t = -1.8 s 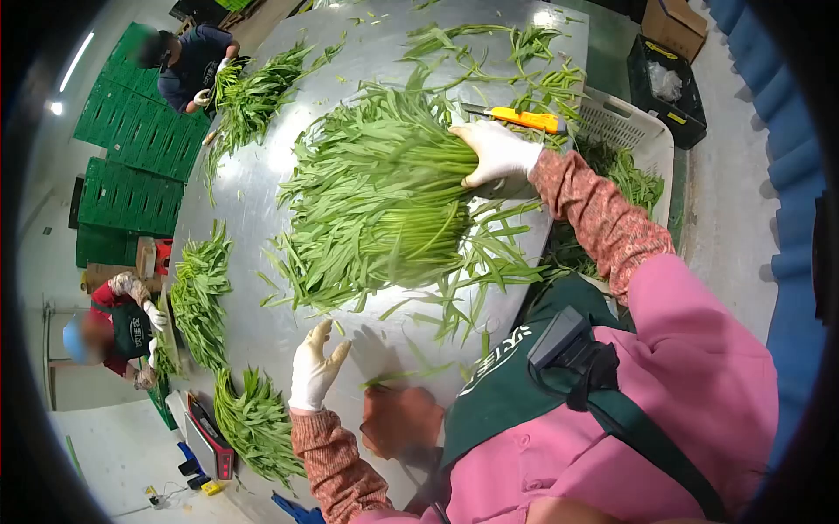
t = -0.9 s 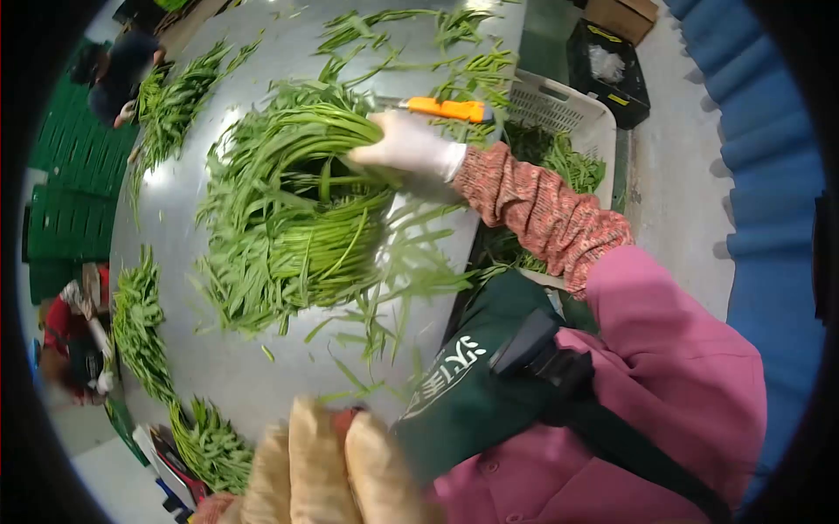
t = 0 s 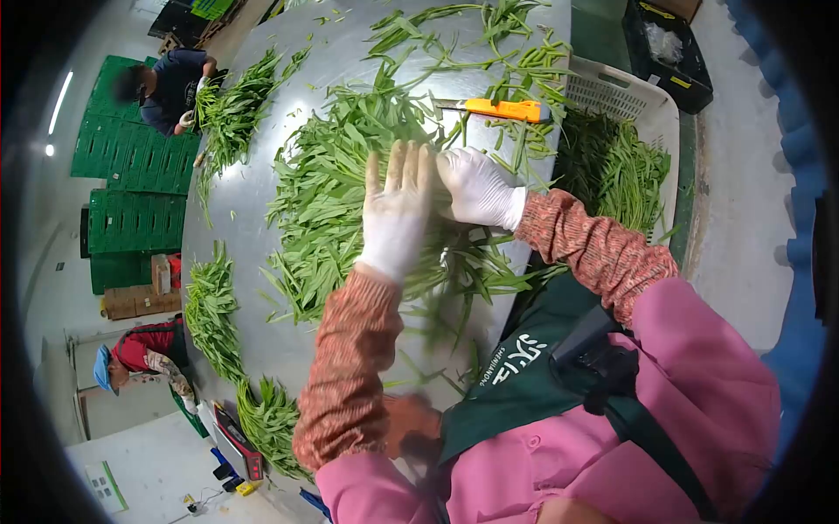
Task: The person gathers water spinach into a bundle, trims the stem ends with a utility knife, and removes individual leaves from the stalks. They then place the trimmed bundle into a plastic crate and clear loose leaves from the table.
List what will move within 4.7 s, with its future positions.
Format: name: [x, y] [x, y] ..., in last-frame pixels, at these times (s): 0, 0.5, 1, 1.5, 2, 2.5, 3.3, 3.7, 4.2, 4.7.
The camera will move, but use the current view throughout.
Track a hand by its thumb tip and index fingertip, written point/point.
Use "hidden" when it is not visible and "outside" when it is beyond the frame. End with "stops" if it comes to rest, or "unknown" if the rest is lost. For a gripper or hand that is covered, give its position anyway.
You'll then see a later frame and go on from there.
bunch of water spinach: [387, 138] [387, 140] [384, 135] [381, 142] [144, 211] [314, 293] [519, 268] [542, 279] [544, 288] [409, 234]
orange utility knife: [503, 109] [503, 109] [503, 109] [503, 109] [503, 109] [502, 102] [616, 210] [613, 196] [573, 163] [516, 142]
left hand: [411, 197]/[424, 147] [385, 161]/[371, 137] [377, 165]/[367, 120] [385, 169]/[366, 146] [129, 239]/[105, 240] [205, 268]/[203, 232] [519, 183]/[526, 184] [558, 203]/[558, 194] [528, 216]/[537, 195] [298, 221]/[296, 169]
right hand: [440, 204]/[433, 157] [464, 179]/[458, 122] [400, 149]/[395, 119] [409, 173]/[429, 121] [409, 216]/[397, 182] [512, 114]/[509, 96] [607, 213]/[615, 208] [608, 205]/[615, 199] [557, 171]/[566, 161] [484, 69]/[484, 18]

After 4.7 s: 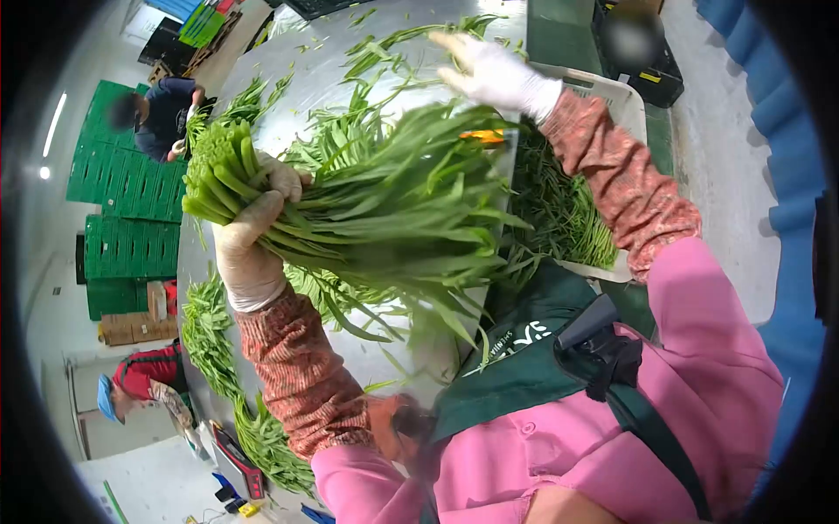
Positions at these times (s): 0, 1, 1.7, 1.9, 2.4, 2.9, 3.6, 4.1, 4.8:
bunch of water spinach: [361, 210] [389, 225] [474, 188] [473, 187] [462, 199] [482, 198] [524, 205] [528, 207] [518, 164]
left hand: [273, 200]/[273, 163] [301, 231]/[290, 194] [482, 250]/[470, 218] [434, 223]/[425, 204] [429, 203]/[429, 206] [395, 210]/[398, 203] [464, 200]/[462, 192] [431, 180]/[428, 141] [417, 181]/[428, 177]
right hand: [434, 79]/[432, 35] [467, 238]/[438, 176] [518, 200]/[507, 133] [529, 194]/[500, 134] [514, 196]/[474, 159] [539, 194]/[502, 160] [570, 178]/[524, 148] [585, 171]/[557, 129] [567, 169]/[545, 113]

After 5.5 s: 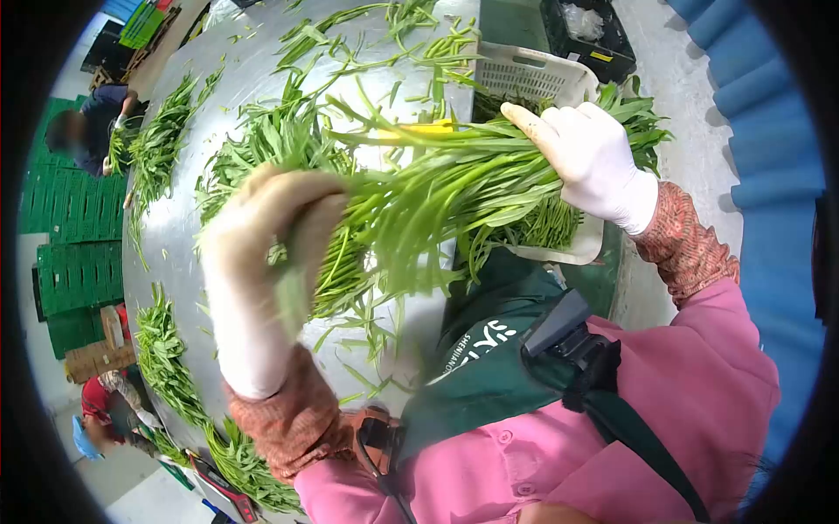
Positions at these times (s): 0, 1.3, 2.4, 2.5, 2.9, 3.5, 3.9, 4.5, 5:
bunch of water spinach: [485, 177] [535, 143] [502, 182] [499, 181] [507, 146] [493, 170] [499, 174] [509, 172] [557, 134]
left hand: [332, 197]/[327, 184] [385, 221]/[390, 166] [392, 172]/[395, 164] [377, 171]/[382, 161] [424, 240]/[435, 217] [450, 198]/[453, 179] [470, 207]/[476, 183] [419, 201]/[425, 190] [428, 237]/[427, 217]
right hand: [565, 156]/[508, 105] [592, 156]/[582, 93] [554, 192]/[533, 133] [556, 191]/[532, 133] [563, 171]/[549, 113] [532, 189]/[515, 132] [530, 195]/[511, 139] [547, 182]/[533, 131] [603, 161]/[597, 104]

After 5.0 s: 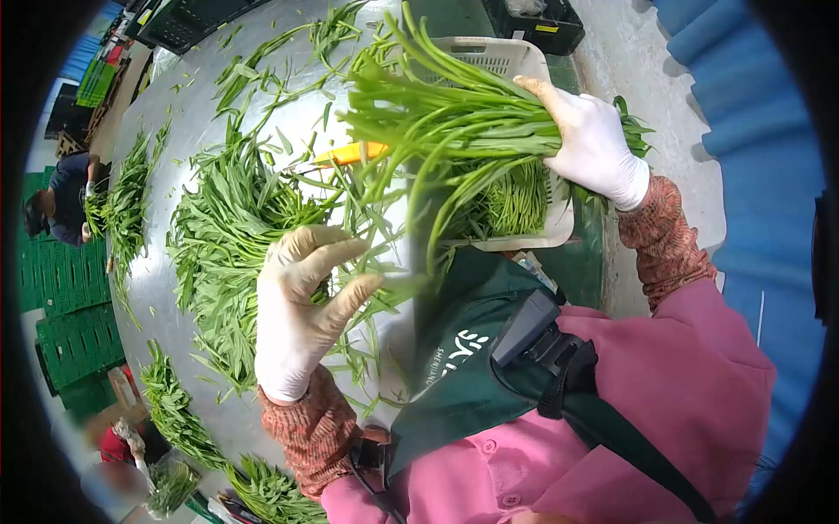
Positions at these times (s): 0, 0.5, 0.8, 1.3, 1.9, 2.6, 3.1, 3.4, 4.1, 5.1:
bunch of water spinach: [485, 124] [439, 157] [427, 164] [425, 166] [484, 112] [446, 148] [466, 123] [425, 160] [418, 189] [443, 161]
left hand: [358, 268]/[352, 249] [344, 219]/[338, 223] [386, 208]/[362, 202] [373, 198]/[375, 186] [354, 241]/[354, 212] [402, 225]/[404, 232] [315, 395]/[319, 378] [396, 247]/[384, 236] [407, 251]/[411, 244] [402, 291]/[407, 294]
right hand: [543, 142]/[523, 82] [511, 159]/[469, 103] [491, 164]/[452, 109] [486, 164]/[454, 105] [531, 125]/[531, 68] [499, 158]/[491, 96] [513, 139]/[509, 80] [485, 164]/[462, 105] [461, 191]/[440, 140] [498, 154]/[475, 105]

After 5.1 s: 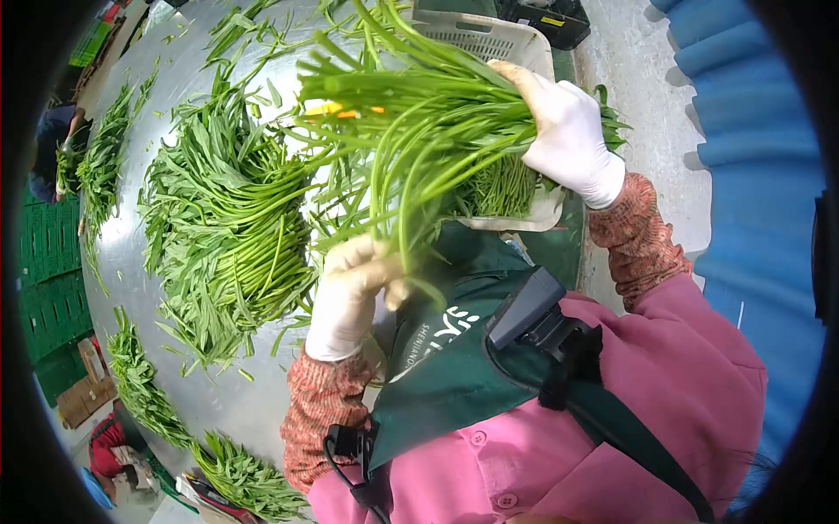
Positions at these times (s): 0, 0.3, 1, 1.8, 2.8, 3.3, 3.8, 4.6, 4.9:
bunch of water spinach: [452, 121] [474, 94] [442, 123] [453, 157] [466, 166] [465, 168] [467, 170] [458, 177] [452, 177]
left hand: [395, 256]/[399, 260] [345, 271]/[344, 279] [376, 196]/[385, 188] [402, 170]/[405, 174] [440, 175]/[440, 169] [408, 164]/[404, 162] [395, 177]/[398, 173] [403, 185]/[404, 174] [394, 185]/[395, 169]
right hand: [510, 122]/[496, 66] [524, 116]/[523, 60] [490, 155]/[486, 100] [489, 205]/[458, 173] [513, 213]/[494, 177] [509, 222]/[489, 176] [495, 222]/[481, 175] [503, 227]/[488, 181] [499, 231]/[483, 182]

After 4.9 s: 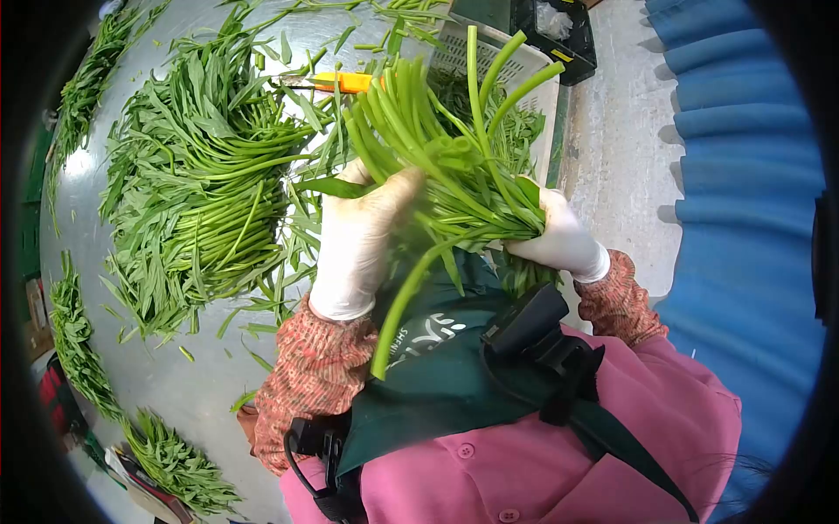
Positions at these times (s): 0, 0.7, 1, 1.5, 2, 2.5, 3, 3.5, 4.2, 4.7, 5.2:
bunch of water spinach: [461, 181] [494, 184] [502, 179] [495, 187] [535, 183] [542, 166] [534, 172] [563, 158] [522, 191] [525, 192] [509, 192]
left hand: [416, 172]/[417, 157] [292, 149]/[293, 143] [446, 197]/[434, 163] [437, 188]/[436, 196] [342, 148]/[354, 149] [374, 198]/[379, 195] [378, 181]/[372, 219] [437, 229]/[422, 194] [419, 173]/[424, 169] [287, 143]/[302, 144] [413, 187]/[423, 181]
right hand: [498, 246]/[492, 193] [530, 236]/[519, 196] [530, 237]/[521, 192] [523, 238]/[517, 190] [552, 229]/[535, 192] [545, 213]/[538, 180] [543, 215]/[534, 179] [571, 205]/[556, 160] [543, 253]/[508, 180] [553, 252]/[512, 188] [534, 256]/[498, 185]

